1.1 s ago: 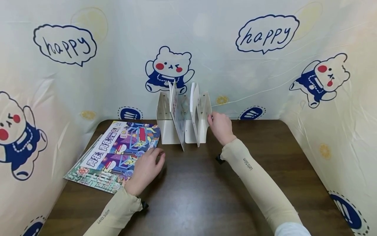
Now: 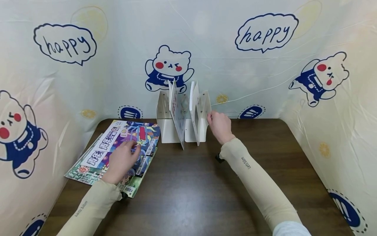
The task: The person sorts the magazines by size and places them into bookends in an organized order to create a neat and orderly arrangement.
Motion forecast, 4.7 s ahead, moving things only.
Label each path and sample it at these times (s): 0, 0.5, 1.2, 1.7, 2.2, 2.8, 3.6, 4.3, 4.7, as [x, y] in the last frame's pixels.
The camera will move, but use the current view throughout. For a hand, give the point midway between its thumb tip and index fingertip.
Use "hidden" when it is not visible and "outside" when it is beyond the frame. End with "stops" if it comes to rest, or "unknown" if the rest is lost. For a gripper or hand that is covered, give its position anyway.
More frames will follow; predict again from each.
left hand: [132, 145] [109, 140] [98, 144] [95, 146] [94, 146] [92, 147] [96, 144] [99, 131] [99, 124]

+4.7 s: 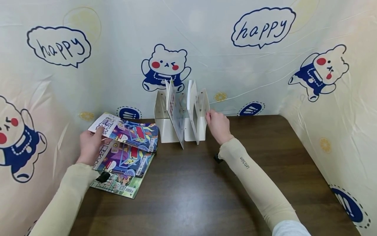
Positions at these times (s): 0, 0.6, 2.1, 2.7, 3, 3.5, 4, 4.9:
purple illustrated magazine: [126, 132] [128, 128] [133, 136] [143, 139] [149, 146] [159, 146] [170, 137] [173, 120]
left hand: [97, 126] [103, 120] [113, 127] [123, 135] [128, 144] [139, 147] [151, 134] [163, 112]

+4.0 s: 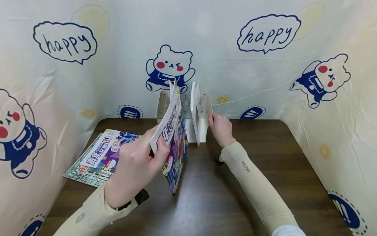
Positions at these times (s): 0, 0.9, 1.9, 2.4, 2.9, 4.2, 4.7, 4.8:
purple illustrated magazine: [175, 138] [177, 121] [179, 108] [180, 105] [181, 105] [178, 110] stops
left hand: [159, 134] [168, 112] [174, 106] [176, 107] [177, 108] [173, 109] [171, 111] [170, 112]

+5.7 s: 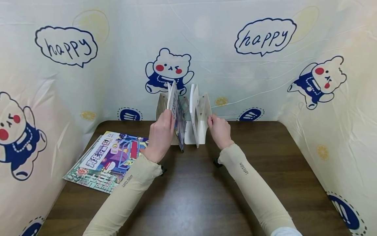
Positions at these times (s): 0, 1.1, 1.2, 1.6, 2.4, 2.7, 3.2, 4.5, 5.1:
left hand: [169, 115] [138, 127] [134, 128] [120, 134] [95, 150] [89, 156] [81, 161] [80, 163] [78, 158]

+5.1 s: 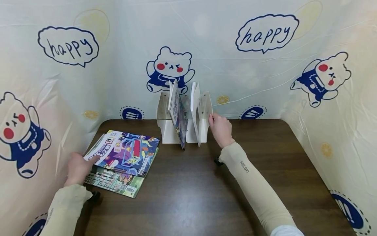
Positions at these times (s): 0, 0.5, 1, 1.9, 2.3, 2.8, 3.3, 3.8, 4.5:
purple illustrated magazine: [122, 152] [120, 150] [121, 147] [125, 141] [126, 137] [128, 136] [132, 137] [138, 144] [155, 153]
left hand: [82, 157] [86, 151] [84, 145] [92, 132] [93, 128] [98, 126] [103, 129] [112, 136] [133, 148]

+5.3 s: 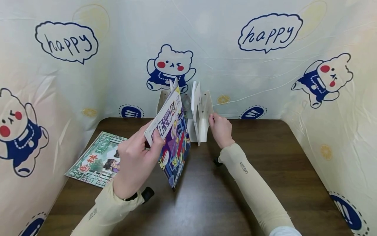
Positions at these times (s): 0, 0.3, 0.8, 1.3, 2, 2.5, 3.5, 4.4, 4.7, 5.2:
purple illustrated magazine: [173, 136] [175, 129] [177, 120] [181, 112] [183, 105] [187, 104] [188, 105] [180, 111] [179, 114] [179, 115]
left hand: [154, 127] [159, 120] [165, 111] [170, 106] [175, 104] [179, 104] [181, 109] [175, 117] [174, 116] [170, 121]

